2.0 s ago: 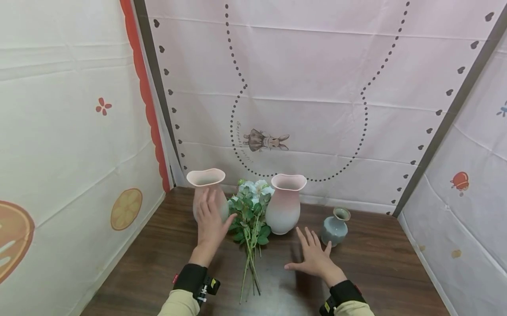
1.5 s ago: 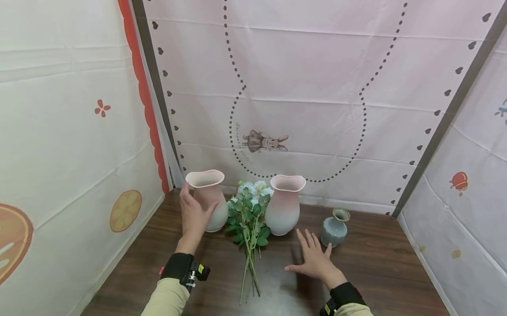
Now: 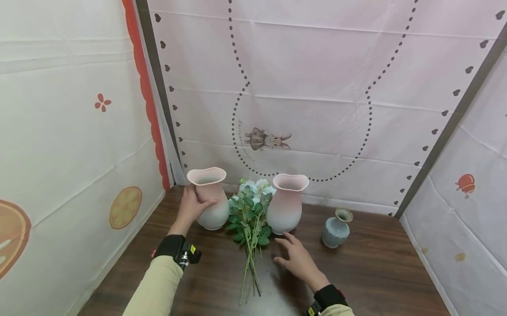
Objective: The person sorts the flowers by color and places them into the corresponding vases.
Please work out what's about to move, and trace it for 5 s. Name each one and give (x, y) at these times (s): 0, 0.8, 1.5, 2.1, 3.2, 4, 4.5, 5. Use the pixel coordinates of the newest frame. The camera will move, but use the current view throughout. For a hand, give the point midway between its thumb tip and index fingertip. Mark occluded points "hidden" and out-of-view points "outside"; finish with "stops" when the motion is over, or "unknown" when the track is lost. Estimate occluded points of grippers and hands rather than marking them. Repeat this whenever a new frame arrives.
light blue flower stem with leaves: (250, 220) (250, 220) (250, 220) (250, 220) (247, 221) (248, 218) (246, 209) (246, 198)
right hand: (265, 247) (248, 245) (244, 247) (242, 249) (235, 246) (235, 244) (236, 239) (236, 231)

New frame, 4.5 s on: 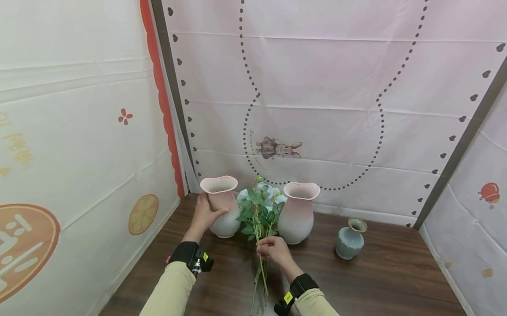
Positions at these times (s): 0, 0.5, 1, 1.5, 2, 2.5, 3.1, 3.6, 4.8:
light blue flower stem with leaves: (257, 216) (257, 205) (257, 195) (259, 183) (256, 163) (255, 151) (261, 143) (271, 141) (310, 149)
right hand: (247, 246) (248, 238) (248, 230) (249, 222) (246, 205) (245, 194) (251, 187) (260, 185) (294, 190)

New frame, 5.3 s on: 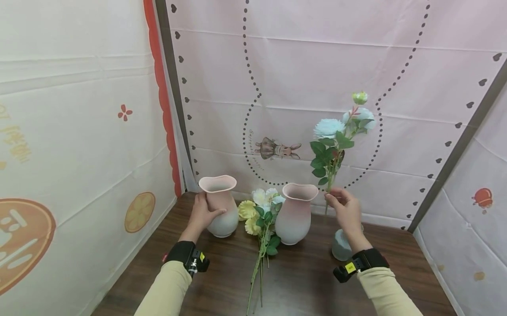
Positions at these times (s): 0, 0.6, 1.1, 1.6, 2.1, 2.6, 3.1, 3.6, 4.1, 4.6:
light blue flower stem with leaves: (334, 154) (355, 153) (372, 157) (374, 166) (369, 172) (366, 176) (367, 177) (355, 187) (354, 193) (354, 193)
right hand: (316, 192) (336, 190) (349, 192) (350, 200) (347, 205) (346, 209) (347, 209) (347, 212) stops

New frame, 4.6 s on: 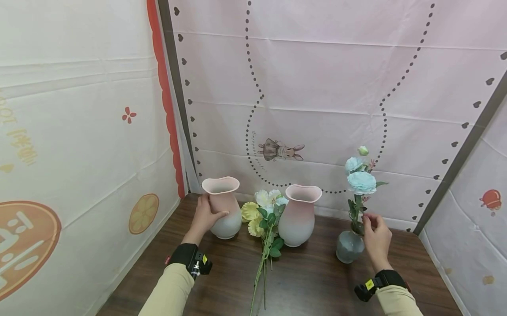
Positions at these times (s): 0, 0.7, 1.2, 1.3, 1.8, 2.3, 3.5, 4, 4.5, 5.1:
right hand: (355, 214) (359, 209) (375, 200) (377, 198) (380, 192) (375, 187) (337, 189) (323, 190) (303, 200) (292, 209)

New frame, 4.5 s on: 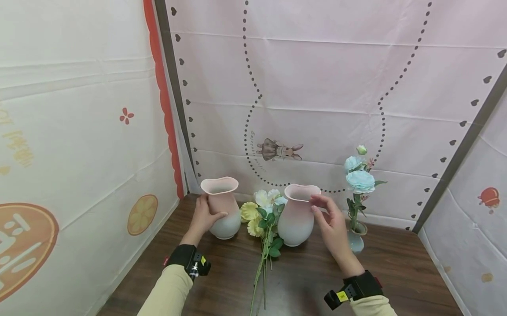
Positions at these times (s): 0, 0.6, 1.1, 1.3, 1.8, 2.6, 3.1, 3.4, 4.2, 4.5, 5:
right hand: (302, 200) (291, 209) (287, 213) (284, 216) (275, 222) (271, 230) (269, 233) (267, 236) (262, 244) (261, 248) (258, 256)

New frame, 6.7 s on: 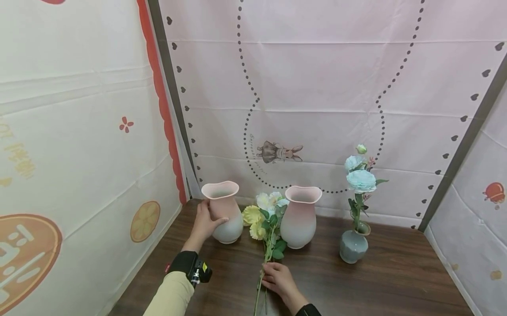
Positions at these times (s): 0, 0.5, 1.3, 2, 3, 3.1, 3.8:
light blue flower stem with leaves: (272, 231) (273, 229) (268, 221) (267, 212) (281, 197) (283, 196) (298, 192)
right hand: (253, 263) (253, 263) (252, 257) (253, 251) (266, 238) (268, 236) (281, 233)

